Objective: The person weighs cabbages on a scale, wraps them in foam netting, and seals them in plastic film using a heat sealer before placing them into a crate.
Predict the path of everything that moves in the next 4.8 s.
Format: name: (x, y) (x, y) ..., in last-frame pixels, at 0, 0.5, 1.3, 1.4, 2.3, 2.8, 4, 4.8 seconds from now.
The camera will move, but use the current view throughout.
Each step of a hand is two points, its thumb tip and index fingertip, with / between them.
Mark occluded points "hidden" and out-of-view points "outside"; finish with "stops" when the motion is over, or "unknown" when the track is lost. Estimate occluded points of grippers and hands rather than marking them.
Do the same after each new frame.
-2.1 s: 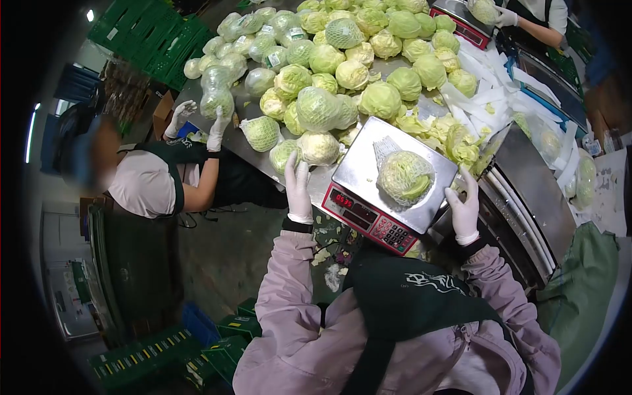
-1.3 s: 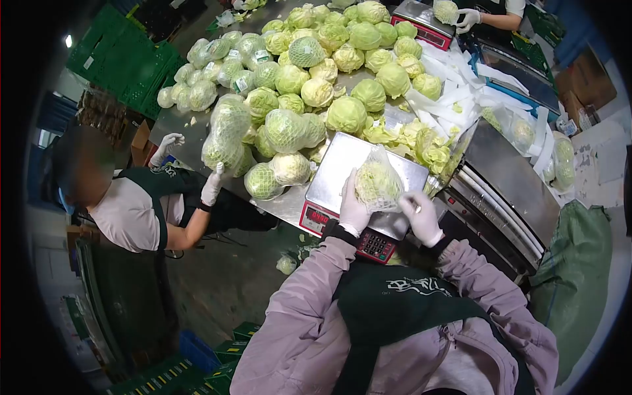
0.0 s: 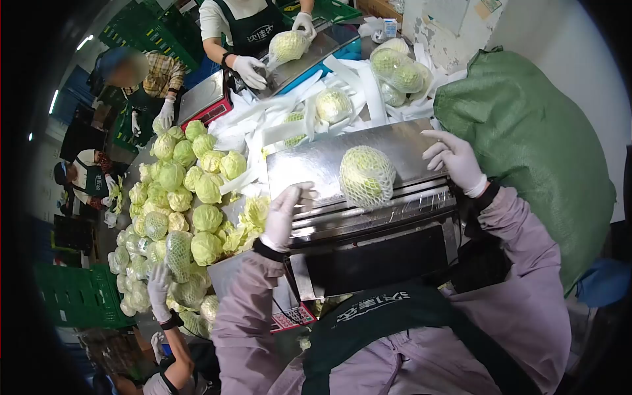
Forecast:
cabbages in white foam netting: (367, 177) (367, 177) (367, 177) (367, 177) (369, 269) (357, 289) (375, 335) (373, 85)
clear plastic film sheet: hidden (363, 213) (388, 254) (373, 136) (369, 263) (362, 286) (376, 334) (374, 85)
left hand: (299, 190)/(310, 186) (317, 230)/(329, 224) (330, 295)/(337, 301) (271, 181)/(285, 150) (355, 279)/(359, 278) (322, 308)/(331, 314) (379, 297)/(385, 293) (304, 311)/(309, 307)
right hand: (444, 156)/(425, 135) (400, 206)/(399, 204) (460, 262)/(454, 265) (451, 124)/(428, 101) (393, 272)/(390, 284) (421, 281)/(412, 281) (326, 335)/(317, 327) (388, 83)/(370, 87)

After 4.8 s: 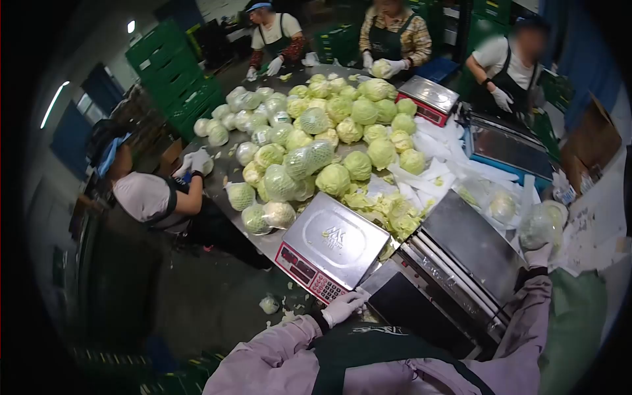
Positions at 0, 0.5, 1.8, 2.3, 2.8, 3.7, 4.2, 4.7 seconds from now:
cabbages in white foam netting: (541, 226) (547, 221) (367, 243) (395, 258) (442, 269) (517, 230) (514, 238) (514, 238)
large pale green cabbage: (333, 180) (333, 180) (333, 180) (333, 180) (333, 180) (333, 180) (336, 174) (349, 175)
clear plastic film sheet: (541, 226) (546, 221) (357, 240) (392, 259) (451, 273) hidden hidden hidden
left hand: (363, 300)/(367, 301) (299, 228)/(292, 219) (331, 219)/(360, 234) (367, 240)/(388, 253) (419, 291)/(428, 267) (296, 219)/(294, 216) (342, 184)/(327, 157) (329, 167)/(334, 155)
right hand: (549, 234)/(538, 225) (537, 205)/(530, 200) (379, 246)/(372, 225) (415, 259)/(406, 247) (469, 269)/(454, 259) (536, 195)/(530, 194) (393, 209)/(389, 207) (365, 181)/(371, 178)

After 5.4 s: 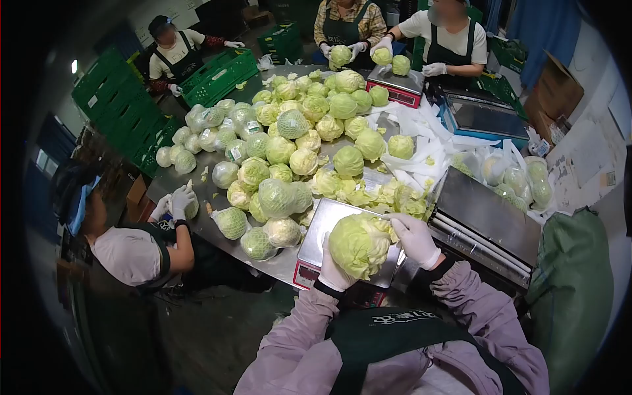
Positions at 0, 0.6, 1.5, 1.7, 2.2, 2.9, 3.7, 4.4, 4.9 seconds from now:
large pale green cabbage: (359, 245) (348, 259) (350, 245) (352, 248) (347, 243) (358, 228) (366, 249) (363, 251) (382, 248)
left hand: (329, 232)/(361, 224) (312, 245)/(347, 233) (332, 231)/(355, 220) (340, 232)/(361, 223) (332, 233)/(360, 223) (319, 224)/(360, 212) (349, 252)/(344, 237) (287, 247)/(287, 238) (385, 263)/(372, 229)
right hand: (391, 222)/(386, 219) (384, 247)/(379, 238) (369, 231)/(367, 210) (372, 235)/(370, 210) (404, 187)/(414, 168) (402, 209)/(385, 212) (383, 254)/(387, 236) (424, 249)/(418, 242) (396, 251)/(405, 242)

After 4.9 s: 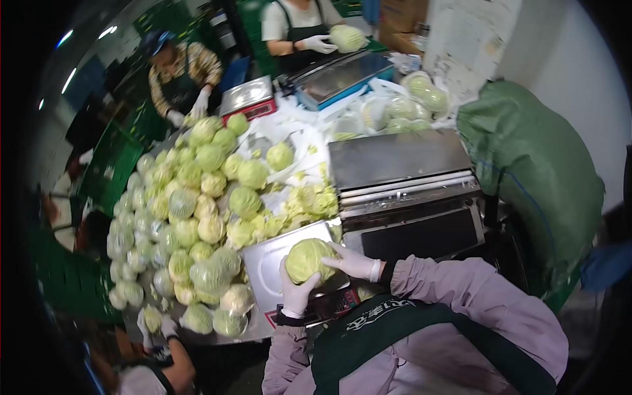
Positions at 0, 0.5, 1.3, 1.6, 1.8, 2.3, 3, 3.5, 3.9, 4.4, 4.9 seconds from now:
large pale green cabbage: (311, 262) (423, 143) (421, 149) (419, 150) (415, 155) (411, 157) (411, 157) (417, 159) (428, 244) (424, 249) (399, 277)
clear plastic film sheet: hidden hidden hidden hidden hidden (425, 182) (413, 137) (421, 154) (433, 232) (433, 246) (402, 276)
left hand: (321, 274)/(290, 252) (426, 149)/(399, 132) (418, 161)/(396, 141) (425, 157)/(402, 138) (412, 167)/(390, 150) (385, 195)/(396, 191) (380, 141)/(384, 128) (418, 168)/(413, 151) (428, 258)/(424, 245) (395, 270)/(396, 274) (392, 284)/(394, 280)
right hand: (323, 257)/(328, 240) (435, 139)/(427, 136) (444, 156)/(440, 149) (431, 141)/(423, 138) (431, 149)/(428, 142) (461, 182)/(454, 182) (433, 124)/(422, 110) (441, 165)/(423, 144) (455, 248)/(439, 242) (476, 257)/(470, 257) (427, 280)/(427, 283)

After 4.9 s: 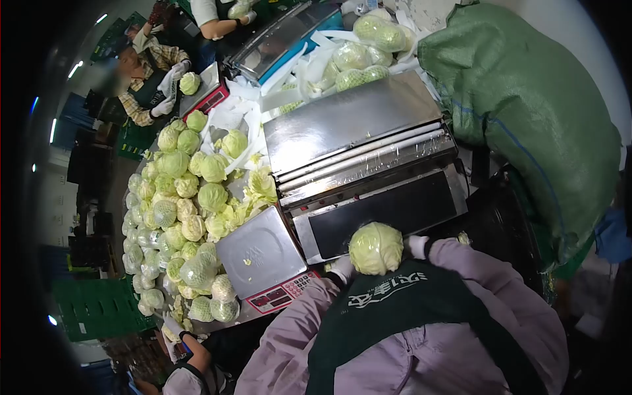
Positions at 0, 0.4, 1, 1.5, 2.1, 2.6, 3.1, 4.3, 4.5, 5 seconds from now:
large pale green cabbage: (375, 249) (394, 265) (425, 280) (501, 236) hidden hidden hidden hidden hidden hidden
round green cabbage: (212, 197) (212, 197) (212, 197) (212, 197) (212, 197) (212, 197) (210, 200) (229, 270) (229, 269) (215, 309)
clear plastic film sheet: (375, 249) (394, 266) (437, 281) (505, 235) hidden hidden hidden hidden hidden hidden
left hand: (363, 259)/(366, 254) (376, 259)/(375, 244) (423, 243)/(429, 251) (434, 238)/(429, 235) (389, 234)/(390, 225) (212, 223)/(206, 226) (203, 191)/(202, 196) (202, 290)/(196, 288) (243, 260)/(215, 269) (210, 322)/(216, 300)
right hand: (405, 252)/(405, 255) (385, 257)/(385, 258) (476, 272)/(457, 230) (523, 237)/(510, 225) (488, 219)/(488, 227) (504, 188)/(514, 185) (379, 155)/(380, 131) (361, 178)/(353, 164) (344, 203)/(336, 189) (260, 298)/(260, 298)

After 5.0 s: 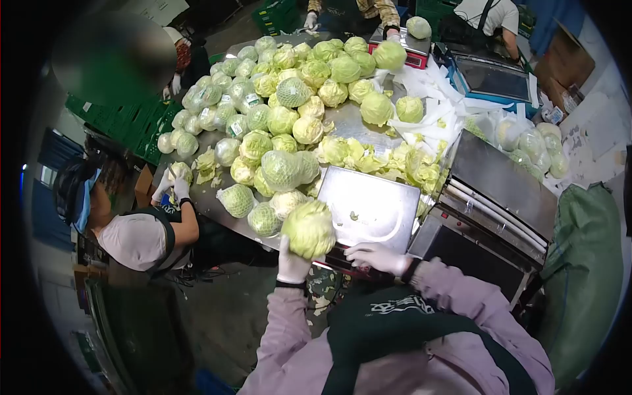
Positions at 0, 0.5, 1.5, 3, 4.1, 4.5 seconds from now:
round green cabbage: (308, 229) (315, 232) (523, 196) (517, 195) (517, 195) (520, 190)
clear plastic film sheet: hidden hidden hidden (518, 242) (522, 180) (524, 190)
left hand: (282, 235)/(301, 218) (284, 235)/(307, 216) (531, 199)/(514, 177) (480, 236)/(479, 237) (495, 159)/(516, 145) (514, 197)/(523, 170)
right hand: (357, 255)/(350, 253) (419, 181)/(408, 182) (535, 193)/(536, 178) (543, 271)/(541, 270) (527, 211)/(534, 179) (526, 205)/(533, 175)

